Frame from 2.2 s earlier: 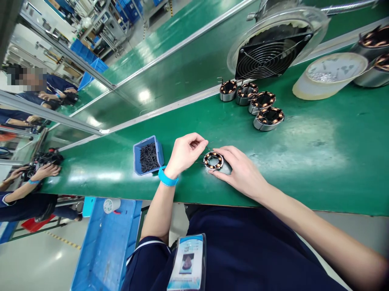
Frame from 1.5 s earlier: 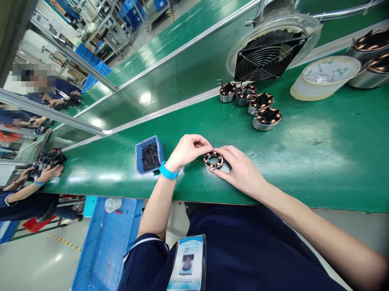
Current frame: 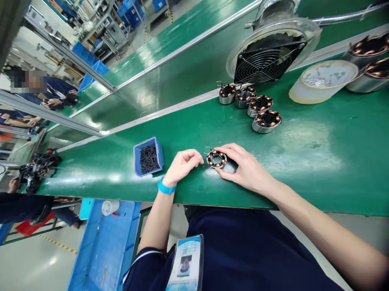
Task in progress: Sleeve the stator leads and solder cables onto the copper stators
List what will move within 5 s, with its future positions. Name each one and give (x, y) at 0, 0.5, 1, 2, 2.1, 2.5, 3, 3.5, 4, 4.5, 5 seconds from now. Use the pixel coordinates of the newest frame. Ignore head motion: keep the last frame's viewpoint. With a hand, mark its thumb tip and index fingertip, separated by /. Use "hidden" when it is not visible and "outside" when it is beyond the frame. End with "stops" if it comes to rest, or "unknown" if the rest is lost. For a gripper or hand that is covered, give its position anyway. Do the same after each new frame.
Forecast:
copper-wound stator: (216, 160) (218, 161) (214, 159) (228, 106) stops
copper-wound stator: (369, 78) (369, 78) (369, 78) (369, 78) (372, 82) (310, 148) (227, 168) (221, 169) stops
left hand: (207, 156)/(204, 165) (212, 152)/(211, 165) (221, 168)/(211, 153) (224, 124)/(220, 114) (222, 129)/(220, 121) (235, 159)/(234, 152) (223, 170)/(221, 154) (216, 152)/(221, 155) (208, 152)/(210, 155) (210, 158)/(208, 167) (211, 166)/(206, 170)
right hand: (218, 166)/(212, 151) (217, 167)/(212, 151) (246, 161)/(239, 149) (372, 97)/(386, 73) (372, 101)/(382, 81) (308, 158)/(308, 150) (230, 175)/(228, 154) (216, 174)/(219, 161) (216, 173)/(220, 163) stops

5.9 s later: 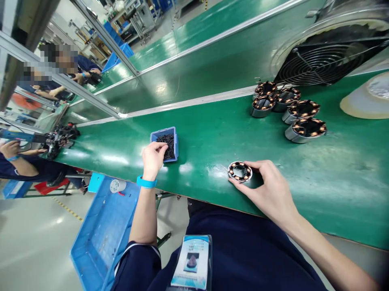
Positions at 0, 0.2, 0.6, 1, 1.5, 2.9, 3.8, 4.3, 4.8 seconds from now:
thin black sleeves: hidden (163, 144) (162, 142) (160, 140) (216, 163) (225, 164) (229, 165) (231, 163) (234, 160)
left hand: (166, 146)/(168, 146) (163, 145)/(165, 143) (163, 142)/(160, 138) (161, 140)/(157, 133) (216, 160)/(212, 149) (221, 152)/(214, 139) (230, 158)/(231, 143) (230, 149)/(228, 130) (237, 146)/(241, 127)

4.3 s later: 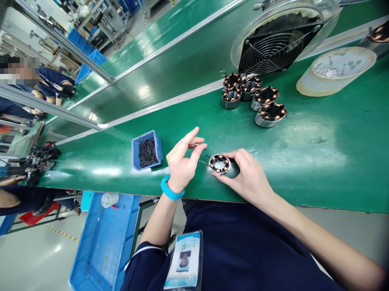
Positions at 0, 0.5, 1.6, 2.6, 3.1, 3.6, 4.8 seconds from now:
thin black sleeves: (205, 160) (208, 156) (210, 158) (209, 157) (208, 157) (209, 155) (212, 153)
left hand: (204, 146)/(197, 128) (209, 142)/(207, 124) (211, 146)/(216, 130) (115, 144)/(116, 142) (117, 144)/(120, 145) (196, 158)/(193, 153) (214, 144)/(209, 155)

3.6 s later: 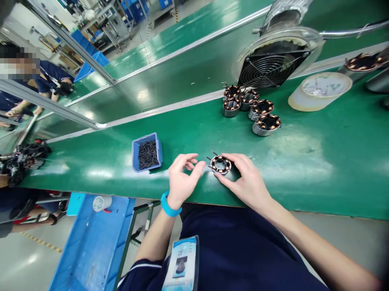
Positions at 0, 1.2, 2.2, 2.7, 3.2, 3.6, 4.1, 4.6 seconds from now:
copper-wound stator: (221, 166) (224, 165) (225, 166) (221, 164) (226, 126) (237, 117) stops
copper-wound stator: hidden hidden hidden outside outside outside (288, 162) (234, 168)
left hand: (198, 161)/(195, 157) (216, 148)/(211, 159) (217, 162)/(215, 173) (228, 176)/(221, 155) (229, 131)/(222, 119) (239, 126)/(229, 118) (232, 171)/(232, 167) (230, 183)/(223, 164)
right hand: (217, 171)/(220, 156) (219, 171)/(221, 157) (221, 171)/(221, 157) (238, 171)/(234, 154) outside outside (283, 180)/(280, 159) (231, 174)/(230, 157)

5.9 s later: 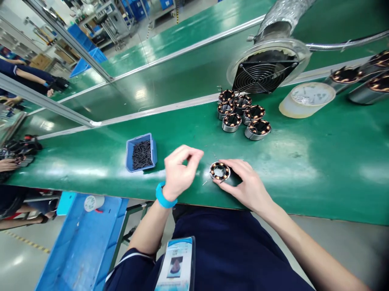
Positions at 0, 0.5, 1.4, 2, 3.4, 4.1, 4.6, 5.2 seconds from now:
thin black sleeves: hidden hidden (142, 152) (200, 173) (209, 173) (209, 166) stops
left hand: (201, 154)/(202, 160) (211, 174)/(210, 182) (141, 152)/(143, 154) (192, 177)/(198, 174) (202, 179)/(209, 174) (204, 163)/(208, 162) (204, 162)/(206, 162) (180, 157)/(176, 135)

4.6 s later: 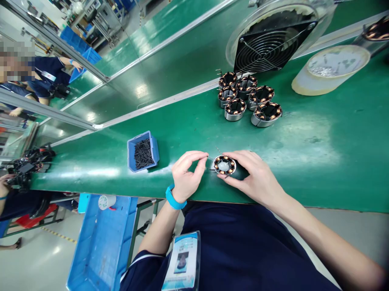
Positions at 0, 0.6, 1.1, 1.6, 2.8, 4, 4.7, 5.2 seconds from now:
left hand: (205, 158)/(208, 157) (178, 154)/(172, 131) (132, 163)/(131, 137) (118, 155)/(137, 142) (215, 144)/(218, 146) (217, 144)/(218, 143) (222, 150)/(221, 149) (221, 146)/(213, 155)

